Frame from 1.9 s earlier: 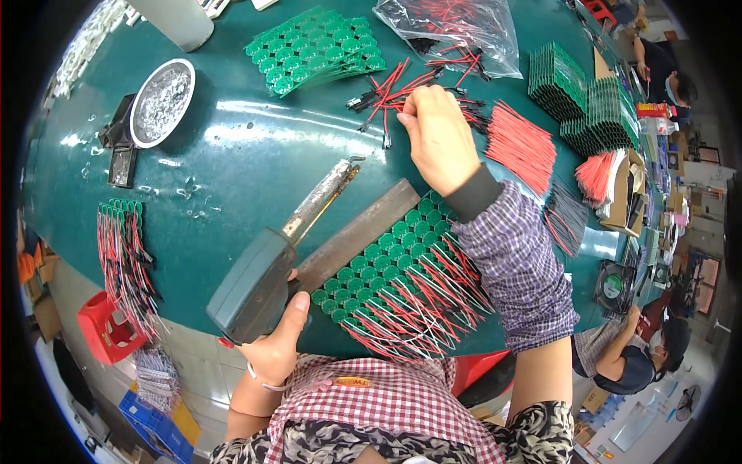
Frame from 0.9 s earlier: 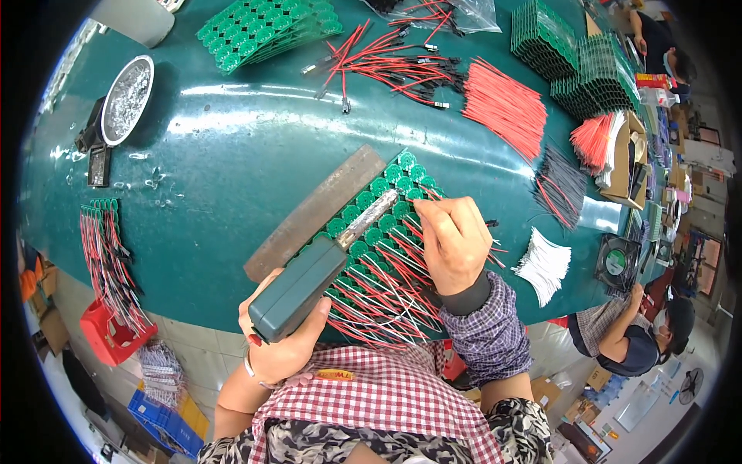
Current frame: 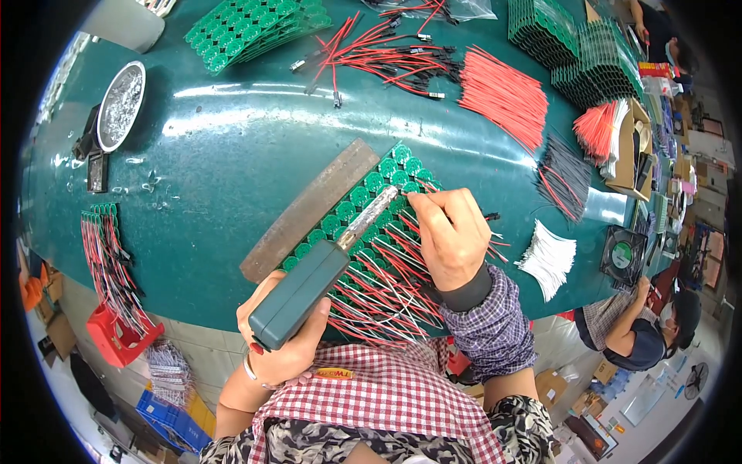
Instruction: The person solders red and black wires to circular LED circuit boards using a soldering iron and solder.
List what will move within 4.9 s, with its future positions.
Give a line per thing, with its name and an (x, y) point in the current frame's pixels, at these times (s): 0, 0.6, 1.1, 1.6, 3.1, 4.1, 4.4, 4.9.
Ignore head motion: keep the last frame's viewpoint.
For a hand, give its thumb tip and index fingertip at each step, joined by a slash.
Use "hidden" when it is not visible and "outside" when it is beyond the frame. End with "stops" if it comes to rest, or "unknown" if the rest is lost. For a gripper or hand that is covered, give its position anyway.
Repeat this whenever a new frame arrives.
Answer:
dark green soldering gun: (326, 258) (326, 257) (332, 257) (302, 254) (314, 269) (313, 275) (311, 272) (317, 268)
left hand: (323, 305)/(316, 290) (322, 304)/(316, 286) (326, 307)/(319, 291) (310, 309)/(294, 275) (315, 315)/(305, 296) stops

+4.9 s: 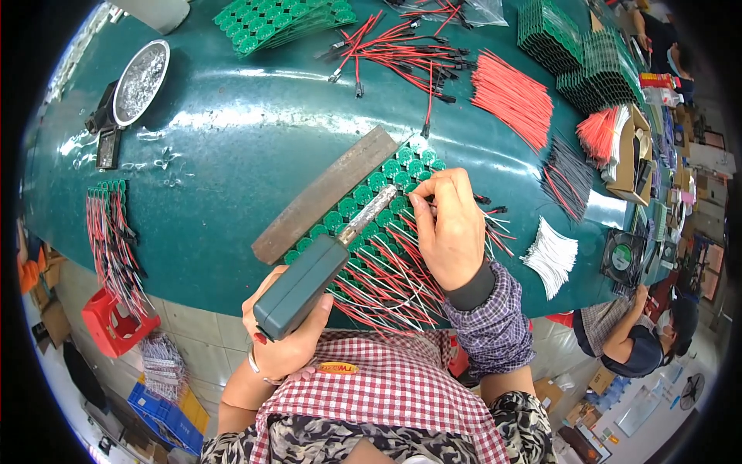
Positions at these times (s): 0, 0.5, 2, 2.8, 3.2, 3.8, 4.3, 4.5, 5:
dark green soldering gun: (329, 252) (337, 253) (292, 249) (327, 270) (325, 274) (321, 268) (327, 271) (329, 271) (318, 269)
red and black wire with connector: hidden hidden (456, 190) (429, 217) (429, 218) (423, 217) stops
left hand: (326, 299)/(317, 280) (330, 299)/(323, 289) (307, 300)/(288, 269) (321, 312)/(312, 300) stops
right hand: (418, 201)/(426, 192) (416, 200)/(425, 193) (442, 170)/(442, 163) (417, 221)/(409, 210) (416, 222)/(408, 208) (414, 213)/(413, 208) stops

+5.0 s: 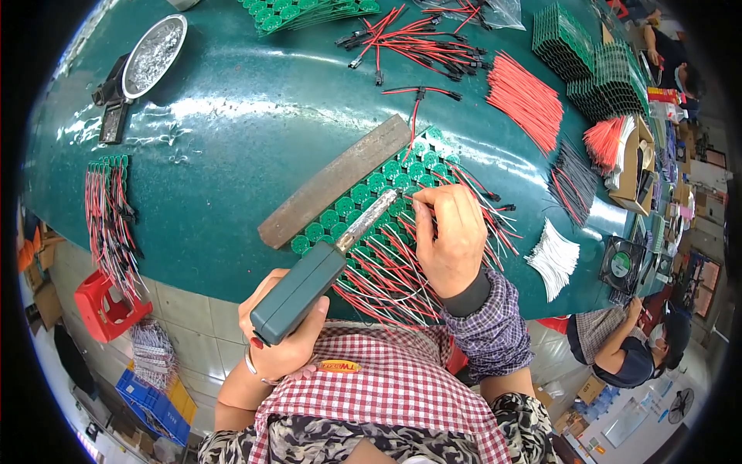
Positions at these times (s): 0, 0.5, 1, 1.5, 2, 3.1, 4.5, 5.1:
dark green soldering gun: (325, 258) (335, 257) (306, 258) (292, 249) (277, 252) (326, 270) (312, 277) (291, 264)
red and black wire with connector: (414, 123) (414, 123) (414, 123) (414, 123) (427, 170) (429, 219) (429, 219) hidden
left hand: (322, 304)/(315, 289) (325, 304)/(319, 292) (313, 301)/(302, 283) (303, 301)/(287, 271) (294, 302)/(275, 273) (319, 311)/(312, 301) (313, 318)/(306, 305) (302, 311)/(287, 280)
right hand: (424, 204)/(426, 200) (424, 205)/(423, 199) (422, 205)/(424, 196) (445, 167)/(437, 151) (423, 168)/(408, 153) (413, 220)/(407, 208) (414, 222)/(405, 208) (438, 124)/(439, 118)

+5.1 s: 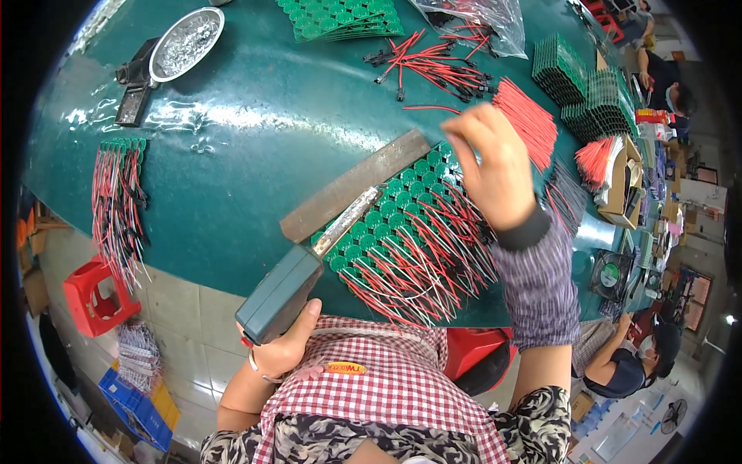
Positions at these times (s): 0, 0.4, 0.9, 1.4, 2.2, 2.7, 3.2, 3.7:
dark green soldering gun: (304, 261) (296, 263) (317, 275) (327, 283) (319, 282) (328, 279) (311, 285) (290, 279)
red and black wire with connector: (436, 107) (432, 109) (428, 240) stops
left hand: (312, 309)/(299, 277) (306, 305)/(294, 285) (317, 316)/(308, 298) (320, 317)/(315, 306) (315, 322)/(310, 305) (321, 315)/(315, 301) (314, 321)/(306, 305) (306, 322)/(290, 293)
right hand: (450, 138)/(452, 132) (423, 115)/(428, 110) (416, 235)/(411, 226) (413, 237)/(408, 225) stops

